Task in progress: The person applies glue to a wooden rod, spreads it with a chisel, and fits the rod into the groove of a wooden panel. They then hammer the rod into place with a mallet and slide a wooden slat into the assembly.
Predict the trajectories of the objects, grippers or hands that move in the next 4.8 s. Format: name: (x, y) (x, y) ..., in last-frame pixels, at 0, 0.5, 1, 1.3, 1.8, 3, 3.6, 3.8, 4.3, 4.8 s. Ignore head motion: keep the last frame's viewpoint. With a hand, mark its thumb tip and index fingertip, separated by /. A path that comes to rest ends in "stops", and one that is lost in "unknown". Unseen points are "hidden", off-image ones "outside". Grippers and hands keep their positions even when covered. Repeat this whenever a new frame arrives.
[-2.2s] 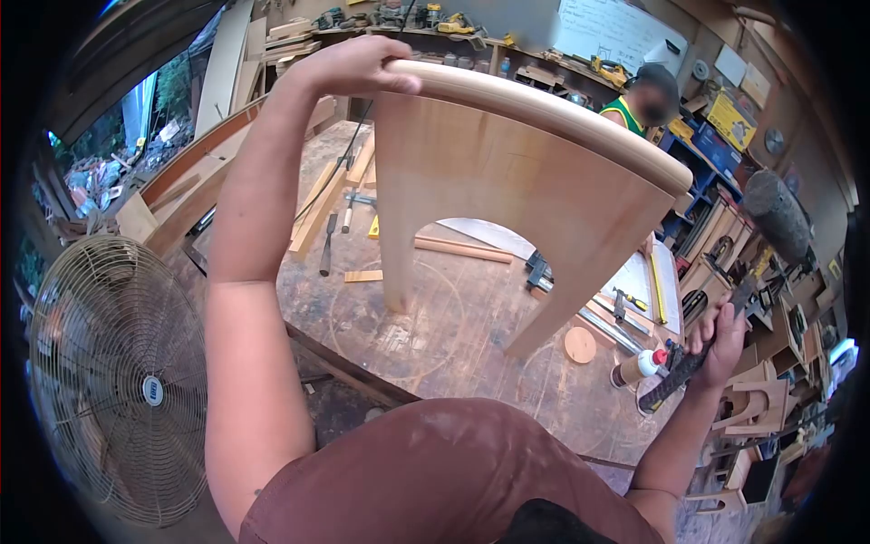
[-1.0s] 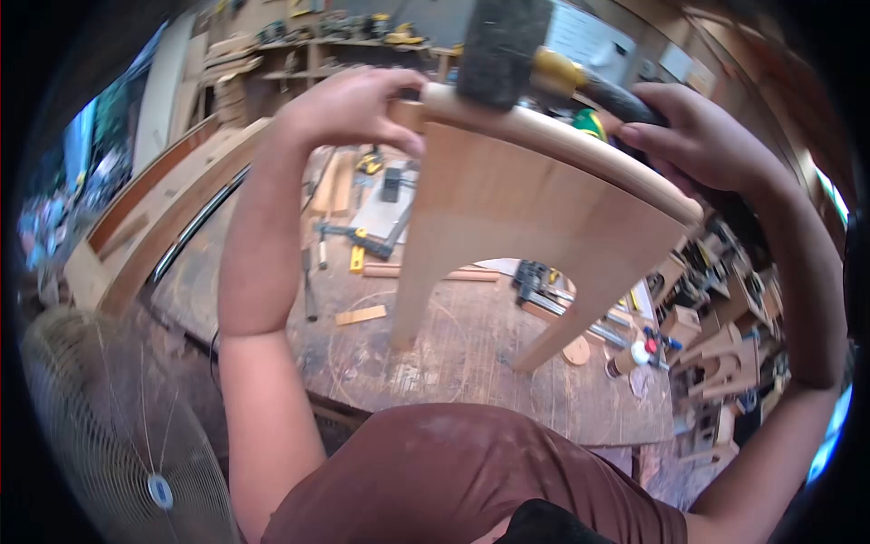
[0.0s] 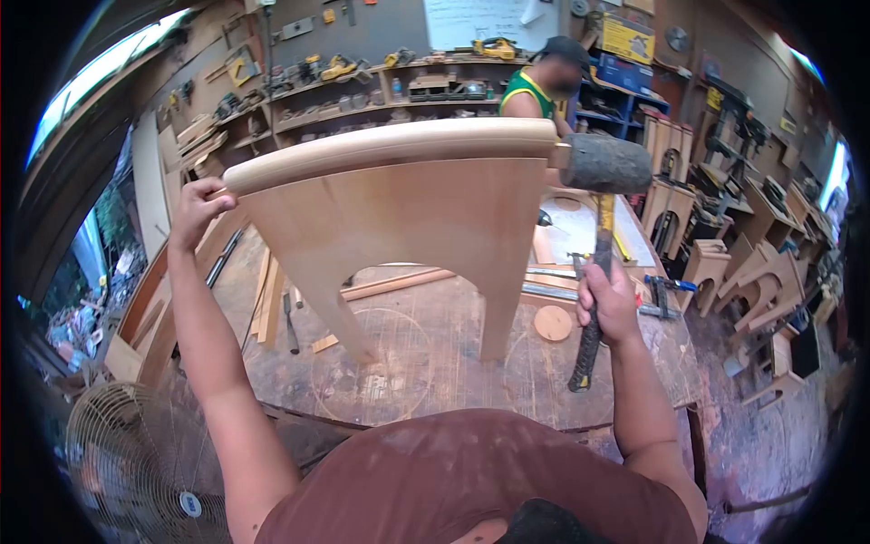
black rubber mallet: (604, 218) (603, 216) (614, 219) (631, 244) (565, 364) (546, 378) (545, 367) (538, 331) (148, 136) (151, 146)
arched wooden panel: (405, 224) (395, 223) (365, 231) (374, 222) (441, 212) (385, 225) (366, 226) (352, 227) (323, 233) (320, 234)
thick rounded wooden rod: (391, 143) (386, 145) (365, 146) (375, 143) (418, 133) (391, 143) (366, 146) (354, 144) (325, 154) (324, 153)
flat wooden slat: (559, 156) (556, 151) (214, 201) (317, 170) (545, 148) hidden hidden hidden hidden hidden
left hand: (235, 196)/(229, 194) (233, 200)/(229, 197) (223, 207)/(219, 176) (266, 194)/(259, 135) (384, 187)/(370, 137) (317, 198)/(312, 157) (244, 195)/(248, 169) (235, 194)/(241, 172) stops
right hand: (591, 260)/(587, 265) (588, 261)/(586, 265) (610, 266)/(602, 266) (609, 289)/(612, 287) (577, 398)/(583, 398) (566, 302)/(573, 288) (550, 383)/(559, 374) (549, 352)/(556, 340) (234, 85)/(268, 69) (223, 96)/(264, 87)

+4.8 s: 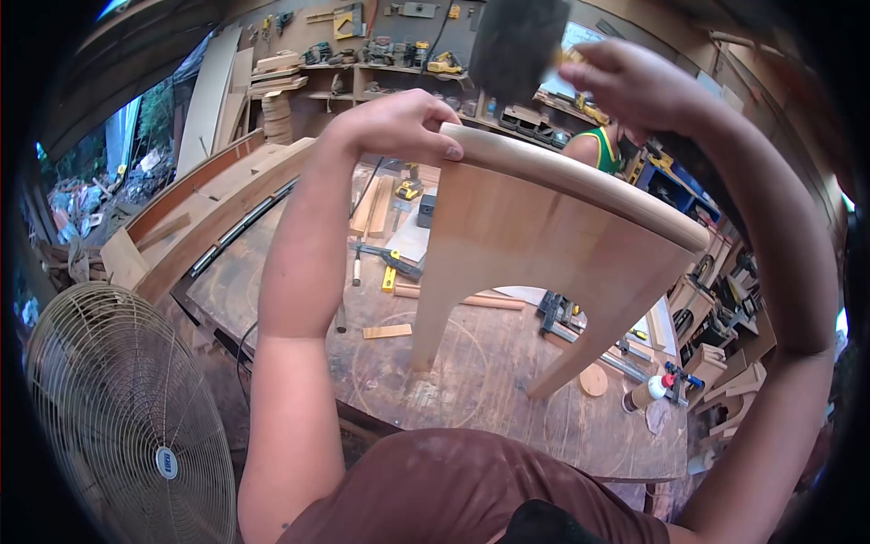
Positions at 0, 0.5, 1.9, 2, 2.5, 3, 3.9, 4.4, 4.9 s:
black rubber mallet: (546, 57) (637, 143) (759, 309) (705, 361) (600, 418) (635, 385) (728, 300) (793, 199) (753, 237)
arched wooden panel: (537, 245) (562, 255) (618, 270) (617, 269) (660, 290) (660, 290) (664, 300) (666, 305) (659, 301)
thick rounded wooden rod: (582, 178) (586, 187) (633, 201) (631, 200) (673, 220) (671, 221) (679, 230) stops
flat wooden slat: hidden hidden (690, 251) (677, 247) (670, 240) (673, 243) (684, 253) stops
left hand: (458, 151)/(452, 138) (482, 167)/(468, 145) (605, 229)/(596, 187) (612, 234)/(599, 190) (672, 261)/(663, 220) (672, 261)/(663, 224) unknown
right hand: (558, 67)/(582, 89) (624, 136)/(640, 161) (748, 322)/(743, 342) (702, 373)/(699, 385) (604, 428)/(603, 429) (642, 397)/(636, 395) unknown

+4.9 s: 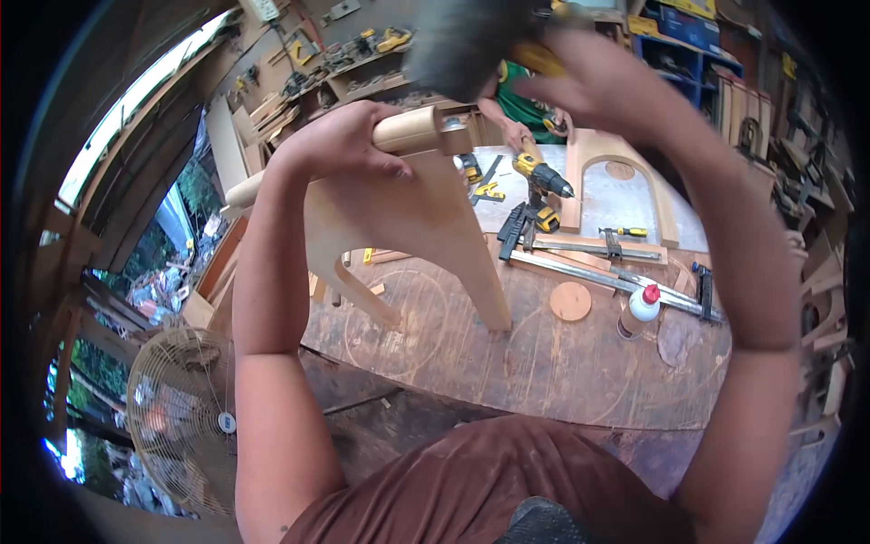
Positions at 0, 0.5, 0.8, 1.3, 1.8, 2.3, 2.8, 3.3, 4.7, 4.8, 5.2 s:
black rubber mallet: (496, 45) (570, 363) (565, 363) (573, 373) stops
arched wooden panel: (394, 220) (375, 214) (350, 214) (243, 245) (267, 243) (255, 236) (251, 228) (283, 218) (345, 216) (340, 217) (336, 214)
thick rounded wooden rod: (390, 135) (343, 150) (335, 152) (228, 206) (249, 190) (246, 189) (249, 191) (278, 175) (342, 138) (348, 141) (291, 163)
flat wooden slat: (455, 141) (338, 171) (290, 187) (238, 210) (240, 209) (255, 201) (255, 205) (254, 200) (248, 199) stops
left hand: (403, 173)/(407, 133) (290, 200)/(281, 171) (251, 214)/(247, 187) (238, 220)/(236, 193) (238, 231)/(245, 196) (239, 218)/(233, 187) (239, 214)/(234, 188) (241, 213)/(236, 184) (317, 299)/(324, 287) (318, 306)/(323, 296) (245, 275)/(245, 258)
right hand: (524, 90)/(539, 77) (569, 380)/(578, 380) (569, 373)/(583, 366) (225, 220)/(225, 190) (247, 226)/(267, 182) (260, 217)/(268, 175) (258, 216)/(271, 176) (303, 128)/(357, 129) (337, 142)/(371, 122) (335, 148)/(367, 125) (327, 177)/(367, 131)

